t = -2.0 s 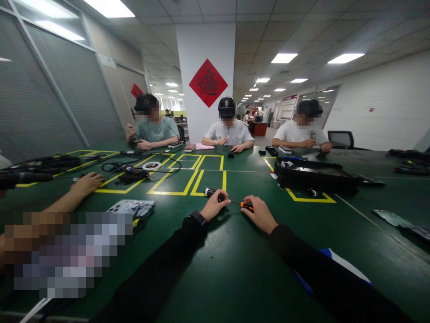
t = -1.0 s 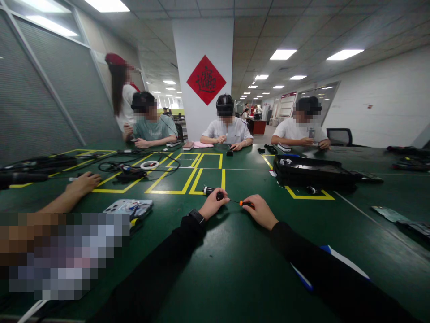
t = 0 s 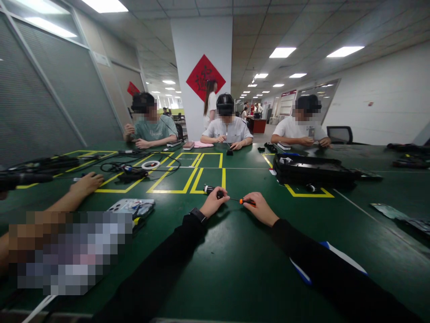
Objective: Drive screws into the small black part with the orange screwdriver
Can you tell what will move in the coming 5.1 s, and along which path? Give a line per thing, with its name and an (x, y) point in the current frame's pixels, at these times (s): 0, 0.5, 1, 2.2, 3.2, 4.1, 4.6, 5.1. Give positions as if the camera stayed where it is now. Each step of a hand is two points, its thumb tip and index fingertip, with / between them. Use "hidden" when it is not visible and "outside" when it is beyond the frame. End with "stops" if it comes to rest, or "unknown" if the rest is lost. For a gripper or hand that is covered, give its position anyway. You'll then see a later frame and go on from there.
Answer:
small black plastic part: (220, 195) (220, 194) (219, 194) (220, 193) (220, 194) (227, 193) (239, 192) (308, 197)
left hand: (229, 197)/(227, 194) (229, 197)/(228, 193) (229, 197)/(227, 193) (229, 197)/(228, 194) (229, 197)/(228, 194) (229, 192)/(230, 184) (238, 204)/(234, 187) (231, 204)/(225, 197)
right hand: (246, 203)/(244, 201) (245, 202)/(243, 198) (246, 203)/(243, 200) (247, 201)/(244, 202) (244, 203)/(242, 201) (243, 202)/(245, 194) (245, 201)/(243, 188) unknown

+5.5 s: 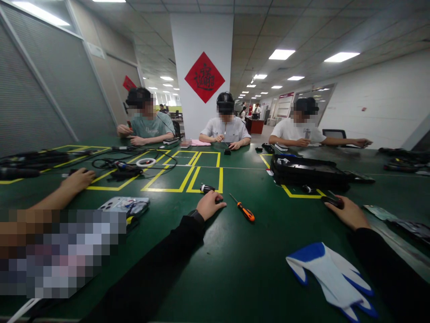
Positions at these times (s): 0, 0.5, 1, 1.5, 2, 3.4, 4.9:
left hand: (227, 204)/(223, 199) (224, 199)/(219, 200) (227, 200)/(224, 201) (234, 199)/(233, 192) (236, 200)/(235, 195) unknown
right hand: (329, 204)/(336, 197) (330, 204)/(334, 195) (336, 197)/(347, 191) (237, 201)/(235, 200) (234, 200)/(235, 199) (330, 199)/(329, 197) (331, 202)/(330, 196)

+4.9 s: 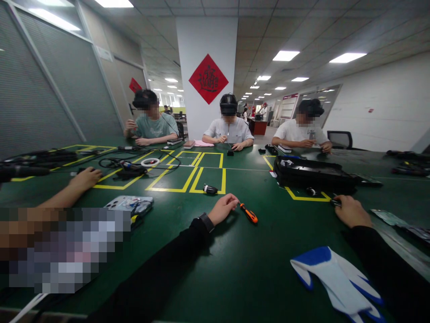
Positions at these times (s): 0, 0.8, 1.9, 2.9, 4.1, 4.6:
small black plastic part: (337, 201) (241, 194) (220, 198) (222, 195) stops
left hand: (238, 201)/(239, 203) (233, 193)/(241, 196) (220, 187)/(225, 192) (229, 198)/(228, 194) stops
right hand: (336, 205)/(335, 199) (239, 199)/(238, 191) (247, 204)/(243, 206) (248, 208)/(246, 205) stops

